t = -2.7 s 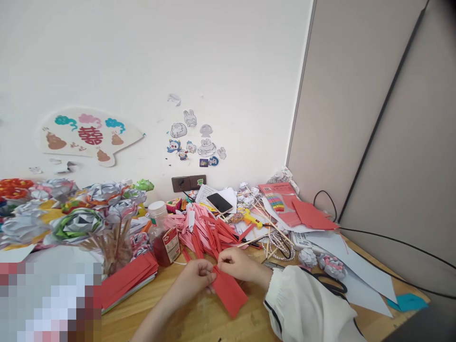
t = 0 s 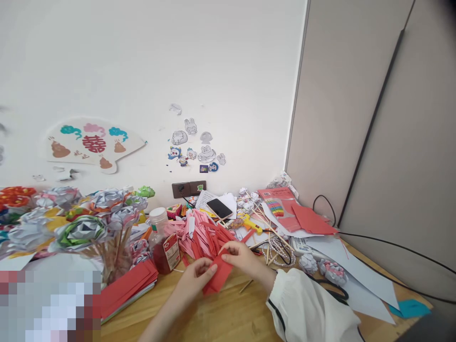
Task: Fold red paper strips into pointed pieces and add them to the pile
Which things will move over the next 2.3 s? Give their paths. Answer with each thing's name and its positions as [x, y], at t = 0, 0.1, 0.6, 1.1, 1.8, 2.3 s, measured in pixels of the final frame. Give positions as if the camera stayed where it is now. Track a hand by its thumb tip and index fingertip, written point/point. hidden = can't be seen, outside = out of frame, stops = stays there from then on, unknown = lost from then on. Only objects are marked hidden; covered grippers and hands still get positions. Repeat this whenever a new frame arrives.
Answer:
left hand: [220, 268]/[216, 274] [220, 270]/[216, 278] [217, 262]/[216, 267] [224, 274]/[220, 264] [218, 271]/[221, 265] [215, 264]/[215, 265]
right hand: [222, 258]/[220, 254] [220, 262]/[218, 259] [225, 249]/[217, 249] [222, 255]/[219, 254] [218, 262]/[217, 259] [222, 254]/[221, 265]

